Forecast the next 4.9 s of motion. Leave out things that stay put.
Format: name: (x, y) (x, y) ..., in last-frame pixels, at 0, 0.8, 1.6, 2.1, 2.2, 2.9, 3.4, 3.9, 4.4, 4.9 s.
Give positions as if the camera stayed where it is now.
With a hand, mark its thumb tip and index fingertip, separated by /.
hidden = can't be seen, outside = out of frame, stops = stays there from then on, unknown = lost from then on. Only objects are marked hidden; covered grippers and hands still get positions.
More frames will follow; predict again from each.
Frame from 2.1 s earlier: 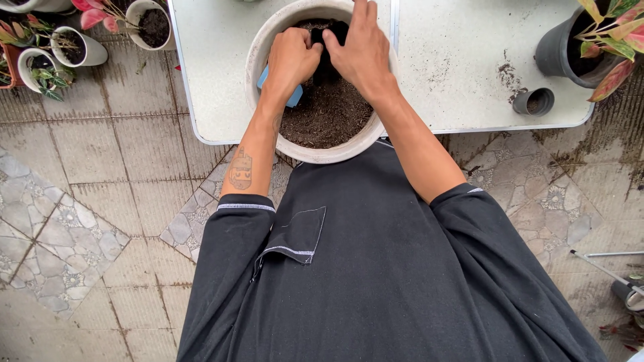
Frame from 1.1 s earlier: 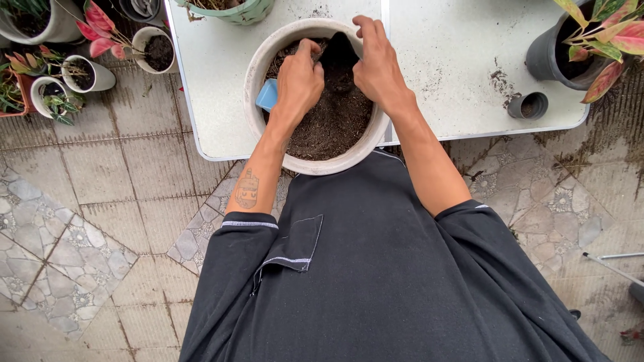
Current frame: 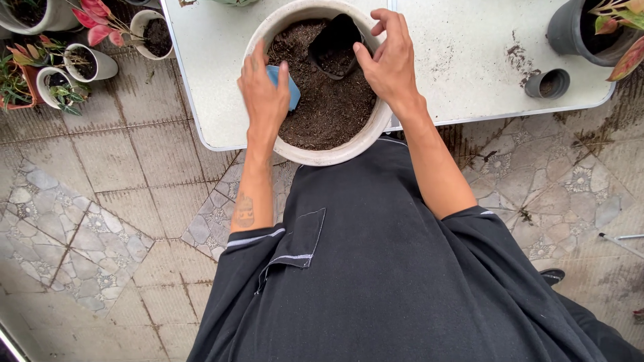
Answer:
black plastic grow bag: (335, 46) (335, 46) (349, 49) (348, 58) (351, 58) (343, 48) (346, 46) (346, 50) (348, 49) (339, 53)
left hand: (283, 63)/(261, 41) (325, 50)/(305, 65) (326, 44)/(316, 63) (324, 59)/(313, 72) (326, 57)/(318, 69) (321, 38)/(306, 56) (318, 38)/(307, 55) (318, 46)/(307, 53) (322, 64)/(319, 67) (314, 43)/(309, 48)
right hand: (359, 44)/(371, 18) (348, 50)/(369, 37) (381, 54)/(384, 21) (383, 63)/(382, 34) (384, 65)/(382, 29) (378, 44)/(380, 8) (373, 46)/(378, 11) (374, 50)/(375, 23) (377, 28)/(363, 4) (368, 56)/(364, 36)

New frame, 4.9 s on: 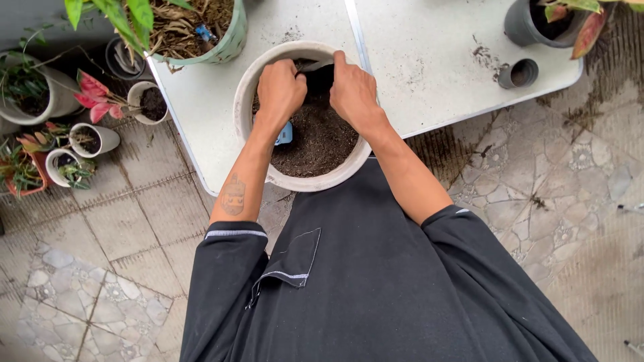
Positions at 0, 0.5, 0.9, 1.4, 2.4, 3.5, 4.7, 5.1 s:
black plastic grow bag: (318, 84) (317, 82) (321, 78) (323, 77) (318, 77) (321, 72) stops
small light blue square pot: (281, 132) (281, 132) (281, 132) (281, 132) (277, 148) (287, 71) (272, 118) (278, 127)
left hand: (293, 80)/(290, 85) (296, 83)/(297, 89) (306, 82)/(295, 91) (302, 74)/(296, 91) (268, 148)/(264, 130) (272, 87)/(280, 63) (295, 139)/(259, 104) (302, 134)/(264, 119)
right hand: (344, 82)/(337, 66) (334, 67)/(336, 44) (332, 63)/(350, 41) (338, 56)/(340, 34) (350, 69)/(343, 43) (340, 79)/(345, 60) (350, 69)/(348, 68) (357, 77)/(354, 70)

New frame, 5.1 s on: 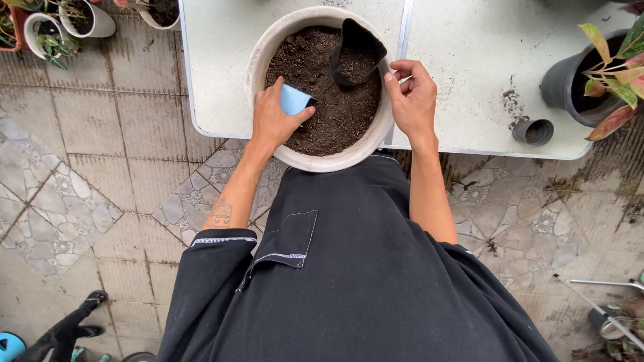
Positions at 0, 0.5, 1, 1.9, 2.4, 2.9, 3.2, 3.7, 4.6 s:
black plastic grow bag: (357, 53) (357, 53) (357, 53) (359, 60) (357, 63) (357, 62) (358, 64) (360, 69) (359, 70)
small light blue square pot: (295, 101) (286, 101) (283, 100) (328, 35) (348, 40) (349, 36) (354, 36) stops
left hand: (313, 109)/(280, 77) (297, 101)/(271, 75) (302, 106)/(265, 72) (347, 54)/outside (358, 60)/outside (357, 60)/outside (363, 62)/outside (362, 64)/(339, 3) (357, 67)/(342, 11)
right hand: (389, 75)/(390, 67) (397, 74)/(398, 63) (393, 70)/(404, 56) (375, 39)/(380, 46) (387, 51)/(370, 49) (390, 56)/(373, 36) (379, 53)/(373, 35) (388, 62)/(368, 41) (386, 61)/(373, 40)

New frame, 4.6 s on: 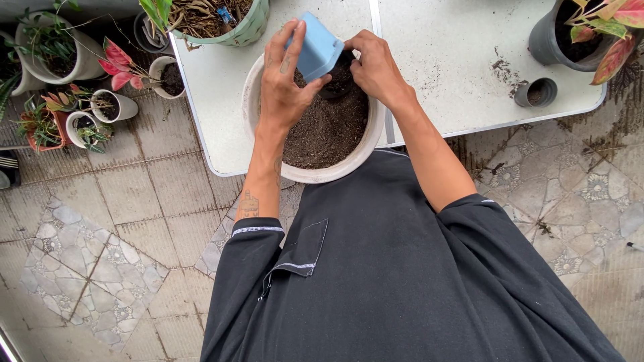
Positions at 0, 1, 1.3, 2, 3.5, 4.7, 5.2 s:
black plastic grow bag: (340, 77) (339, 79) (334, 68) (331, 67) (329, 71) (335, 65) (331, 80)
small light blue square pot: (316, 46) (326, 45) (282, 53) (292, 116) (262, 109) stops
left hand: (331, 71)/(300, 25) (322, 72)/(306, 27) (279, 61)/(244, 40) (287, 110)/(270, 94) (315, 69)/(303, 85) (322, 85)/(318, 90) (307, 69)/(301, 90)
right hand: (360, 61)/(343, 46) (351, 57)/(338, 54) (354, 59)/(340, 48) (357, 77)/(338, 59) (359, 73)/(340, 54) (355, 53)/(350, 25) (355, 69)/(355, 74)

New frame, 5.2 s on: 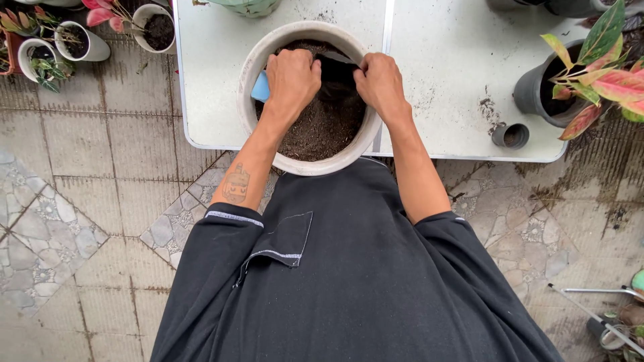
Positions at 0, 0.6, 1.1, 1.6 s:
black plastic grow bag: (337, 77) (328, 70) stops
left hand: (317, 60)/(306, 79) (313, 70)/(281, 39) (297, 75)/(277, 29) (302, 65)/(282, 22)
right hand: (363, 72)/(361, 78) (345, 62)/(350, 53) (345, 62)/(348, 67) (352, 74)/(353, 74)

